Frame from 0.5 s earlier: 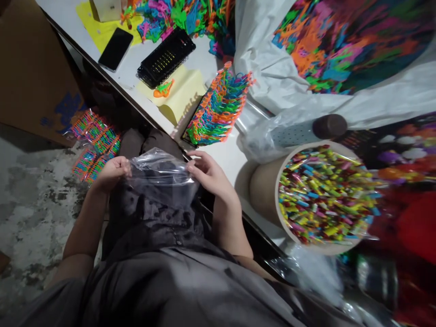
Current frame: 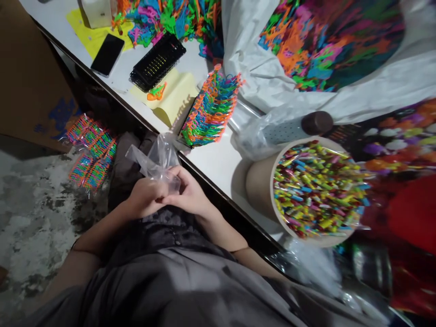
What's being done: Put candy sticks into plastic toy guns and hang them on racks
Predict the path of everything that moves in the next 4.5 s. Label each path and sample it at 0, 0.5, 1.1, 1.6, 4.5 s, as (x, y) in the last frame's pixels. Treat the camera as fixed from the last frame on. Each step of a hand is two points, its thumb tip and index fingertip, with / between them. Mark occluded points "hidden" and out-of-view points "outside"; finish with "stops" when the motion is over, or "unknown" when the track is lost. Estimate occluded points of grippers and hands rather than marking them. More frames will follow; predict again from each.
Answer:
clear plastic bag: (157, 162) (180, 190) (272, 78) (242, 26) (217, 64)
left hand: (174, 194)/(157, 200) (191, 233)/(170, 232) (184, 116)/(167, 131) (190, 55)/(184, 67) (193, 105)/(191, 107)
right hand: (163, 198)/(168, 184) (179, 159)/(185, 163) (348, 68)/(281, 51) (268, 62)/(263, 50) (263, 78)/(267, 61)

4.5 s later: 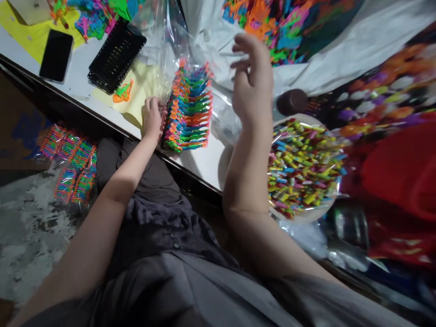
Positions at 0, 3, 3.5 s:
clear plastic bag: (178, 59) (178, 60) (181, 36)
left hand: (163, 105)/(161, 108) (165, 102)/(168, 103) (164, 96)/(165, 103)
right hand: (226, 72)/(226, 53) (126, 252)/(129, 258) (239, 82)/(243, 67)

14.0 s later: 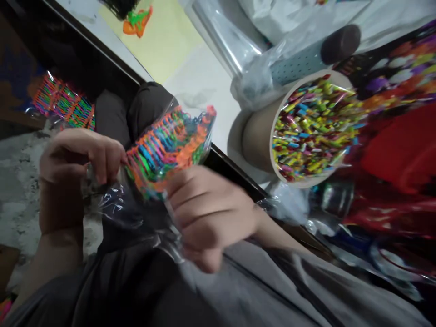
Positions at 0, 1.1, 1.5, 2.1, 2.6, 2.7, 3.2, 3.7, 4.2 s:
clear plastic bag: (151, 177) (169, 151) (170, 148) (169, 146) (164, 155) (164, 156) (150, 159) (112, 165) (123, 173)
stack of racks of colorful toy guns: (169, 150) (180, 143) (181, 141) (182, 141) (171, 155) (170, 157) (163, 158) (130, 167) (128, 173)
left hand: (90, 182)/(97, 187) (166, 146)/(156, 151) (167, 140)/(161, 143) (174, 122)/(167, 129) (186, 135)/(174, 140) (186, 142)/(173, 144) (100, 138)/(97, 162) (36, 140)/(21, 165) (113, 189)/(112, 178)
right hand: (165, 265)/(182, 232) (144, 234)/(154, 222) (133, 225)/(148, 215) (134, 220)/(143, 209) (186, 142)/(195, 141) (185, 148)/(195, 146) (188, 155)/(196, 156) (160, 184)/(168, 178) (146, 192)/(156, 186)

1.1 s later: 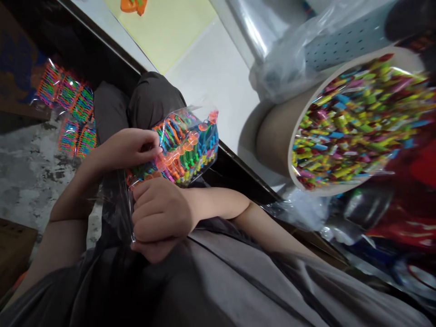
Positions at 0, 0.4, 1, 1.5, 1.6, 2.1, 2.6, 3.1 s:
clear plastic bag: (162, 159) (164, 155) (163, 153) (157, 163) (156, 164) (144, 164) (104, 172) (116, 179)
stack of racks of colorful toy guns: (174, 151) (176, 148) (177, 148) (164, 164) (163, 166) (158, 163) (122, 173) (121, 179)
left hand: (161, 152)/(151, 156) (163, 145)/(158, 146) (171, 124)/(164, 131) (181, 143)/(169, 147) (179, 152)/(167, 152) (95, 139)/(94, 162) (28, 147)/(17, 171) (107, 194)/(105, 183)
right hand: (128, 250)/(141, 235) (118, 239)/(137, 227) (118, 236)/(132, 220) (180, 151)/(193, 147) (179, 157)/(193, 153) (182, 164)/(192, 165) (151, 194)/(161, 187) (137, 201)/(149, 194)

